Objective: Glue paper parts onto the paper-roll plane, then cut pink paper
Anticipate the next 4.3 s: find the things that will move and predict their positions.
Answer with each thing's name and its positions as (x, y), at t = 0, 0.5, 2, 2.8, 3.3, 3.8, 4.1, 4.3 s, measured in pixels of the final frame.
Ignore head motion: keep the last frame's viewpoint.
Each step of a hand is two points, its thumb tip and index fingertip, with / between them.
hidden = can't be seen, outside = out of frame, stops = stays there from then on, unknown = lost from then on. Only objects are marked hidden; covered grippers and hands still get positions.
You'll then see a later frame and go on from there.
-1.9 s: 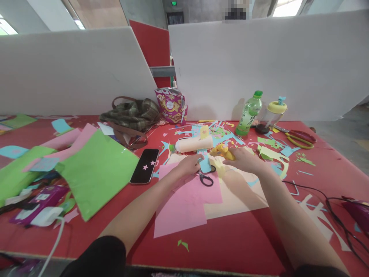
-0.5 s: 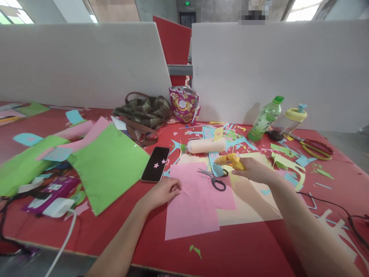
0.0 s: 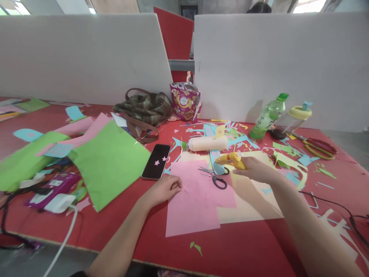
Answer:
yellow hot glue gun: (232, 159) (231, 159) (238, 158) (243, 161) (246, 160) stops
left hand: (181, 189)/(180, 191) (181, 189)/(181, 188) (184, 187)/(182, 189) (188, 171)/(184, 174) (216, 164)/(213, 168) (217, 164)/(213, 167) (211, 162)/(212, 161) unknown
right hand: (235, 171)/(235, 169) (235, 171)/(236, 170) (241, 169)/(246, 170) (247, 173)/(243, 166) (252, 172)/(248, 167) stops

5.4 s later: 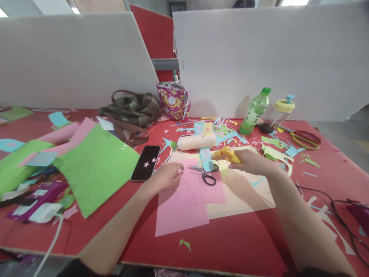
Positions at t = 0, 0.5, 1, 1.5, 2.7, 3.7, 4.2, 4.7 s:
left hand: (183, 173)/(184, 173) (169, 191)/(170, 189) (168, 190)/(168, 194) (167, 189)/(169, 190) (171, 187)/(172, 190) (173, 188)/(171, 190) (169, 186)/(170, 190) (184, 170)/(186, 173)

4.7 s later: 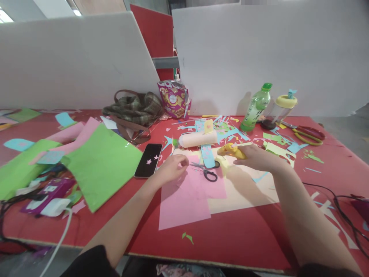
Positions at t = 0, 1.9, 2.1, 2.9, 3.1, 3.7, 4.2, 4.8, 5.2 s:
yellow hot glue gun: (232, 151) (233, 151) (233, 151) (233, 151) (233, 151) (233, 151) (226, 154) stops

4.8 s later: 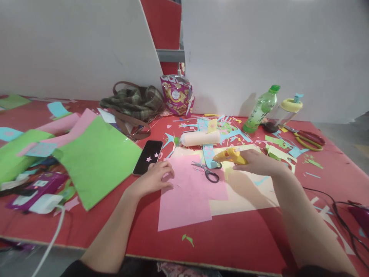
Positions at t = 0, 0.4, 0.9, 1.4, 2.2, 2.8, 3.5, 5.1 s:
yellow hot glue gun: (231, 155) (229, 156) (229, 156) (228, 156) (235, 155) (238, 152) (242, 152) (245, 151)
left hand: (174, 185)/(173, 179) (173, 183)/(173, 181) (173, 182)/(172, 182) (173, 182)/(172, 183) (173, 180)/(173, 180) (174, 179)/(174, 179) (179, 170)/(177, 173) (209, 160)/(208, 157)
right hand: (234, 166)/(238, 166) (233, 167)/(239, 167) (233, 166)/(238, 167) (232, 167)/(236, 167) (239, 166)/(241, 165) (241, 165)/(246, 164) (245, 164)/(250, 164) (249, 163)/(251, 161)

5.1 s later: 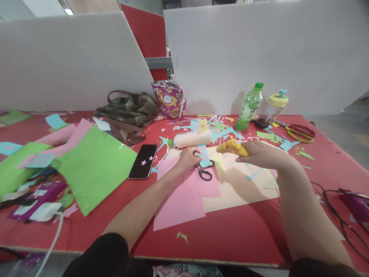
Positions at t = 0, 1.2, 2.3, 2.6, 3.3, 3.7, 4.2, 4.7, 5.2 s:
yellow hot glue gun: (234, 147) (233, 147) (232, 148) (232, 148) (229, 151) (224, 154) (220, 156) stops
left hand: (202, 159)/(201, 156) (195, 162)/(203, 160) (186, 192)/(187, 192) (179, 181)/(184, 183) (189, 192)/(189, 191) (190, 190)/(188, 192) (189, 186)/(188, 188) (193, 170)/(191, 172) (196, 160)/(194, 163)
right hand: (238, 159)/(240, 156) (237, 160)/(239, 157) (236, 160)/(239, 158) (236, 160)/(238, 156) (232, 163)/(235, 161) (229, 166)/(236, 165) (225, 167)/(228, 165) (225, 168)/(230, 167) (226, 168)/(233, 167)

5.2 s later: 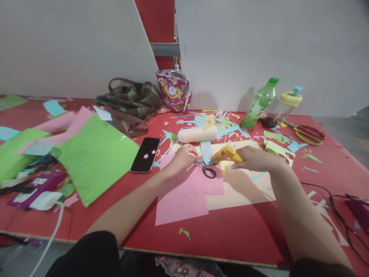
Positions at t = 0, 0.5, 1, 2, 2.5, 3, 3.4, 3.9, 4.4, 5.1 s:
yellow hot glue gun: (228, 154) (238, 150) (241, 149) (243, 146) (259, 142) (243, 161) (238, 165) (234, 174) stops
paper-roll plane with blue wings: (198, 135) (198, 135) (198, 135) (198, 135) (198, 135) (199, 134) (197, 134) (205, 134) (202, 134) (190, 124)
left hand: (201, 157)/(199, 159) (205, 158)/(203, 160) (209, 161)/(207, 163) (201, 167)/(208, 163) (182, 152)/(184, 145) (191, 143)/(193, 128) (188, 142)/(190, 129) (191, 146)/(193, 130) (188, 148)/(191, 130) (187, 137)/(185, 125)
right hand: (233, 167)/(240, 167) (241, 163)/(244, 160) (243, 162)/(244, 158) (244, 158)/(248, 155) (253, 154)/(255, 149) (247, 169)/(249, 161) (245, 171)/(247, 166) (219, 144)/(232, 124) unknown

